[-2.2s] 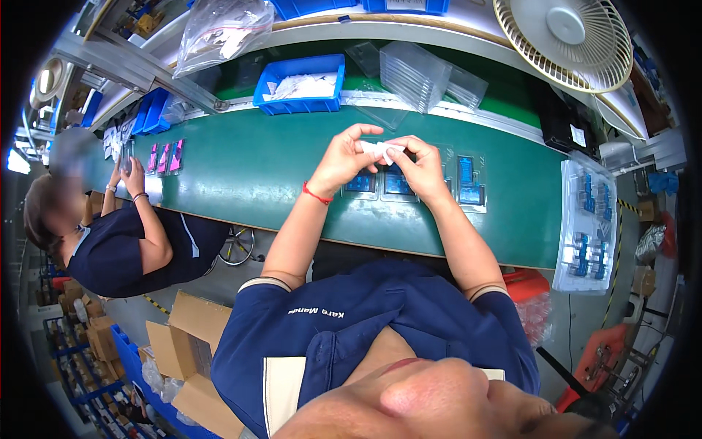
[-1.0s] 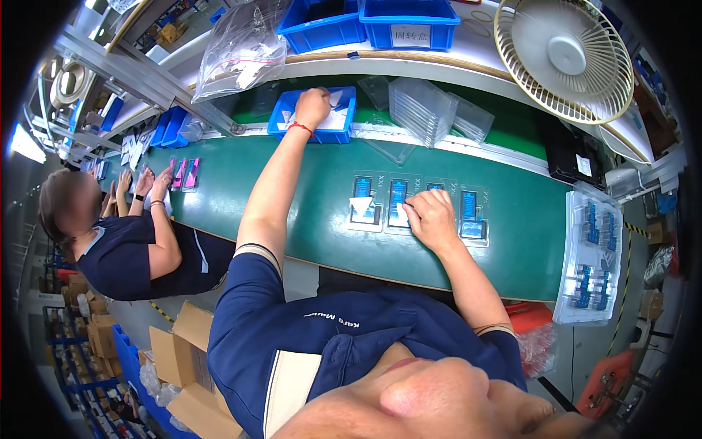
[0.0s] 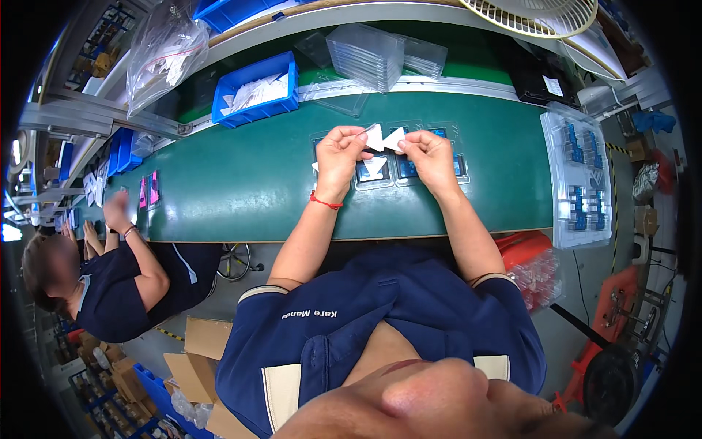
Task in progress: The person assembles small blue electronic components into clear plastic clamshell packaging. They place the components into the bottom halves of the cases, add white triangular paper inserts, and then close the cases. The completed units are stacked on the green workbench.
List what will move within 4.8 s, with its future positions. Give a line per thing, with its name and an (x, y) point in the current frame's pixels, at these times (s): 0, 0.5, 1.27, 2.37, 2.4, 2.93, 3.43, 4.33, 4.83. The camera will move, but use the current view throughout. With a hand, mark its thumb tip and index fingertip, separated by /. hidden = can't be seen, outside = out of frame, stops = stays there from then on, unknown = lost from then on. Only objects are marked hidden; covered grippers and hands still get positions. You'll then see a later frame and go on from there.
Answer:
clear case with blue components: (320, 156) (320, 156) (320, 152) (178, 186) stops
clear case with blue components: (373, 165) (373, 165) (358, 156) (196, 179) stops
clear case with blue components: (408, 165) (408, 165) (393, 154) (216, 173) stops
clear case with blue components: (451, 156) (451, 156) (429, 158) (242, 171) stops
white triangular insert: (373, 137) (389, 155) (216, 171) stops
white triangular insert: (395, 139) (405, 143) (430, 154) (239, 173) stops
clear plastic case lid: hidden hidden hidden hidden hidden hidden hidden (591, 31) (567, 5)
left hand: (364, 133)/(364, 130) (381, 149)/(380, 141) (341, 157)/(322, 133) (374, 178)/(376, 155) (386, 181)/(390, 159) (410, 182)/(419, 161) unknown
right hand: (400, 141)/(399, 142) (411, 138)/(409, 133) (409, 193)/(406, 146) (433, 149)/(442, 129) (448, 151)/(458, 134) (464, 152)/(471, 142) unknown

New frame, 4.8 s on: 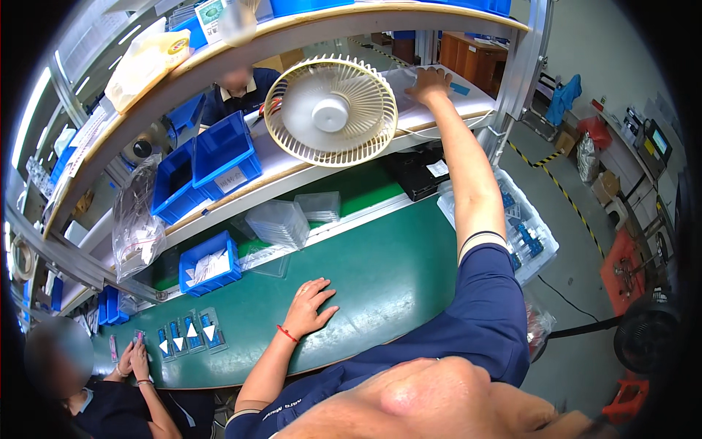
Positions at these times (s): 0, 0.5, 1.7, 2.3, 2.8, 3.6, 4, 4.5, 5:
clear plastic case lid: (422, 82) (434, 74) (439, 86) (457, 122) (457, 128) (470, 114) (465, 86) (436, 86) (438, 89)
large clear plastic tray: (510, 225) (510, 225) (510, 225) (510, 225) (510, 225) (510, 225) (510, 225) (510, 225) (493, 230)
right hand: (408, 88)/(420, 74) (440, 66)/(444, 66) (449, 117)/(461, 87) (466, 156)/(486, 134) (465, 164)/(491, 142) (472, 150)/(500, 132) (462, 112)/(484, 91) (420, 93)/(433, 77) (483, 228)/(494, 213)

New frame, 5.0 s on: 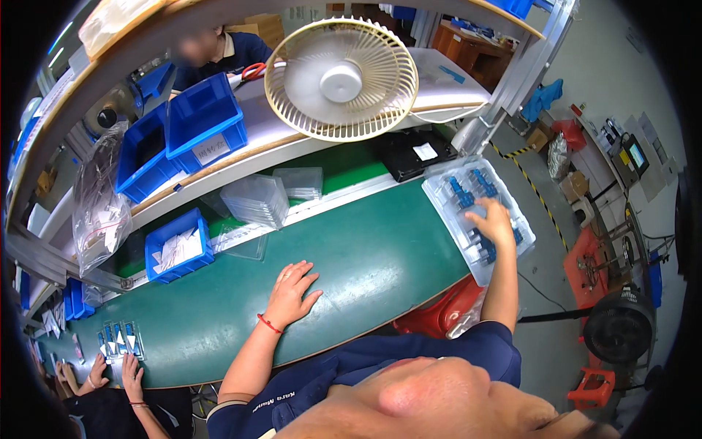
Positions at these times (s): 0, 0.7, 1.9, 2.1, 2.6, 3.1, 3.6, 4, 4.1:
large clear plastic tray: (478, 217) (480, 210) hidden hidden hidden (472, 324) hidden hidden hidden
left hand: (319, 293)/(316, 276) (315, 292)/(313, 276) (221, 343)/(213, 334) unknown
right hand: (466, 214)/(476, 200) (475, 222)/(484, 213) (401, 252)/(408, 250) (354, 253)/(360, 248) (392, 258)/(399, 254) (444, 319)/(453, 318) (312, 195)/(309, 166) (318, 179)/(324, 148) (324, 181)/(332, 150)

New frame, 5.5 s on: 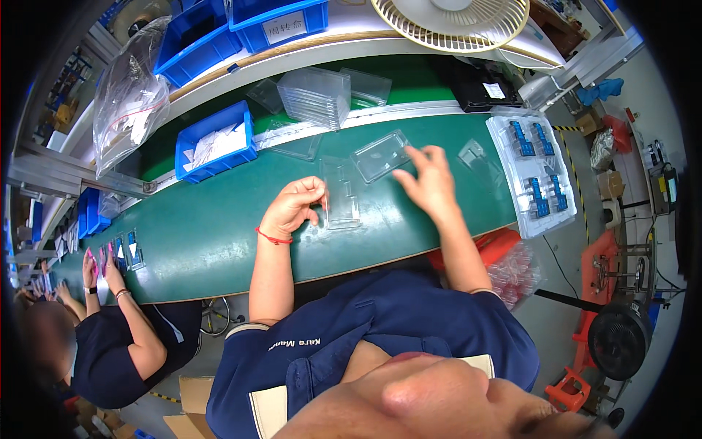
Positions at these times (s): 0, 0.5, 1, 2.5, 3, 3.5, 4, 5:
empty clear case half: (382, 156) (410, 156) (396, 164) (401, 175) (446, 166) stops
empty clear case half: (341, 193) (356, 181) (356, 181) (356, 181) (358, 195) (358, 185) stops
empty clear case half: hidden hidden hidden hidden hidden (276, 177) (268, 186) (283, 193)
left hand: (323, 187)/(324, 192) (331, 188)/(329, 185) (378, 179)/(381, 181) (387, 188)/(388, 189) (354, 170)/(346, 155) (275, 207)/(274, 195) (258, 206)/(250, 198) (271, 208)/(274, 199)
right hand: (400, 173)/(413, 148) (400, 175)/(416, 167) (385, 191)/(399, 168) (390, 198)/(407, 173) (427, 177)/(442, 162) (285, 194)/(291, 164) (277, 207)/(273, 174) (280, 224)/(277, 176)

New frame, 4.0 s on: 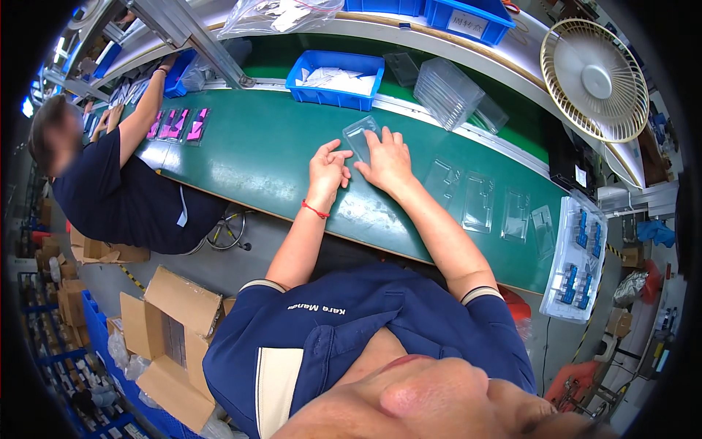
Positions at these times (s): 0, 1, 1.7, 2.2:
empty clear case half: (363, 140) (376, 154) (384, 162) (396, 159)
empty clear case half: hidden hidden (376, 179) (350, 168)
left hand: (343, 153)/(338, 142) (357, 160)/(364, 155) (367, 170)/(372, 167) (331, 160)/(332, 165)
right hand: (360, 163)/(373, 133) (360, 178)/(379, 137) (366, 191)/(390, 138) (378, 179)/(408, 146)

